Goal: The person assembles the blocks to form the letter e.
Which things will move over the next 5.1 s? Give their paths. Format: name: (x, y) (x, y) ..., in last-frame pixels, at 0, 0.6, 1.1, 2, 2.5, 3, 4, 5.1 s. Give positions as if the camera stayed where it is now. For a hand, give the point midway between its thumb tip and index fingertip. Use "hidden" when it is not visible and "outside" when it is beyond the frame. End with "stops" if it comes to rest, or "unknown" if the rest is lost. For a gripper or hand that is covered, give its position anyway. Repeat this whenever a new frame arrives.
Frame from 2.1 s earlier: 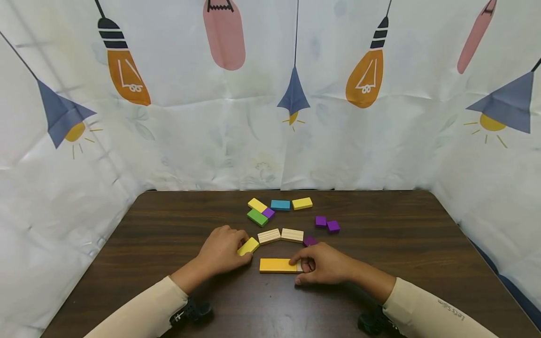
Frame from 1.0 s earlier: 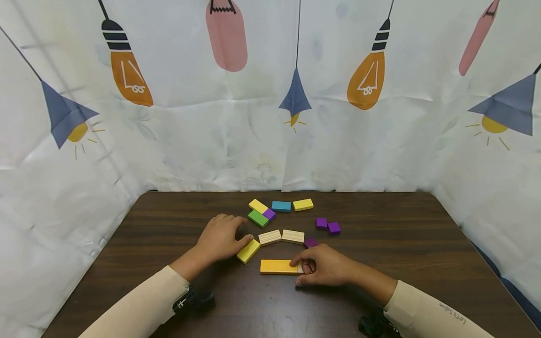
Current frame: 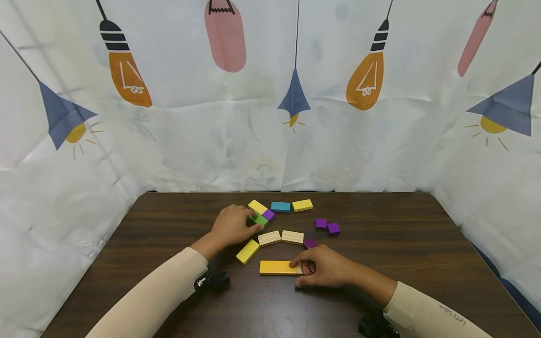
green rectangular block: (259, 219) (250, 220) (246, 220) (247, 246) (246, 261) (246, 274) (241, 279) (241, 278)
left hand: (251, 224) (244, 225) (239, 226) (238, 252) (237, 270) (237, 283) (233, 289) (237, 270)

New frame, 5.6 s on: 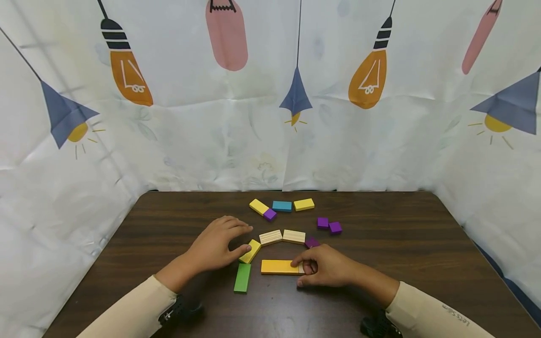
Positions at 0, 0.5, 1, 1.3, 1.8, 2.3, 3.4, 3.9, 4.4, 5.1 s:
small purple square block: (270, 214) (270, 214) (270, 214) (271, 215) (269, 219) (268, 220) (261, 237) (258, 251) (259, 264) (254, 267)
left hand: (242, 242) (253, 226) (260, 219) (260, 220) (258, 225) (258, 224) (250, 241) (247, 256) (249, 269) (243, 272)

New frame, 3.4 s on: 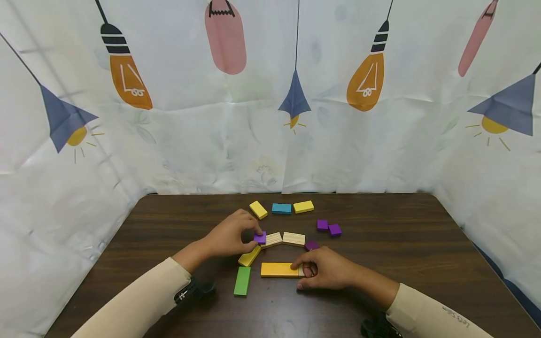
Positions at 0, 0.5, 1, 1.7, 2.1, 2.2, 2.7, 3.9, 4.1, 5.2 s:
small purple square block: (260, 239) (257, 254) (258, 267) stops
left hand: (250, 243) (247, 259) (248, 272) (243, 275) (245, 275) (246, 275) (235, 280) (235, 273) (237, 252) (250, 212)

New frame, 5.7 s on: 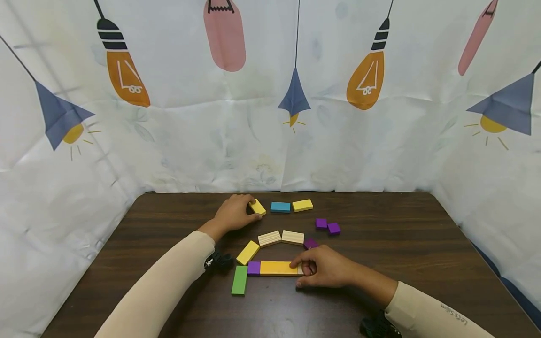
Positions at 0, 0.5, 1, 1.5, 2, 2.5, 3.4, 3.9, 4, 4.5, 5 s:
yellow rectangular block: (257, 207) (256, 206) (254, 214) (253, 231) (252, 245) (249, 258) (250, 279) (250, 288) (250, 291) (250, 299) (249, 307)
left hand: (249, 211) (247, 209) (244, 217) (243, 236) (240, 251) (238, 265) (240, 288) (241, 298) (241, 300) (241, 309) (240, 317)

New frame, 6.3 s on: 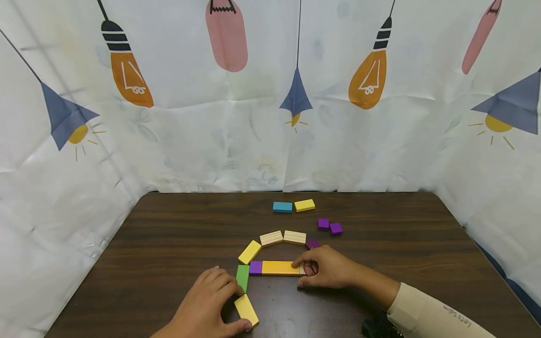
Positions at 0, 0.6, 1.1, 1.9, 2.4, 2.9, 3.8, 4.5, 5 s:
left hand: (238, 314) (261, 274) (270, 269) (270, 275) (269, 282) stops
right hand: (287, 280) (287, 280) (287, 280) (287, 280) (287, 280) (289, 283) (302, 224) (301, 207) (298, 207)

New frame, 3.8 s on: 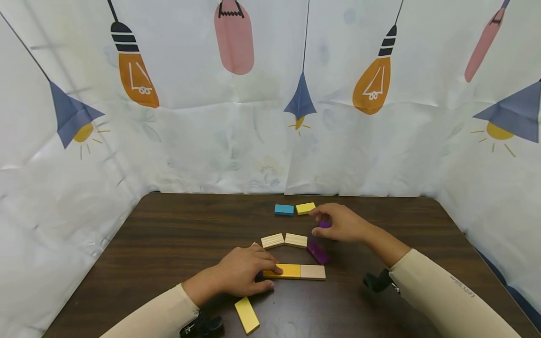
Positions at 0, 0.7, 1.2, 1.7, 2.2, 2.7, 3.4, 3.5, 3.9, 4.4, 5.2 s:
yellow rectangular block: (306, 208) (306, 208) (307, 208) (308, 208) (315, 210) (318, 231) (317, 251) (316, 253) (312, 268) (303, 286) (286, 316)
right hand: (304, 226) (303, 210) (300, 210) (302, 211) (310, 216) (313, 238) (313, 259) (312, 263) (308, 277) (297, 296) (281, 329)

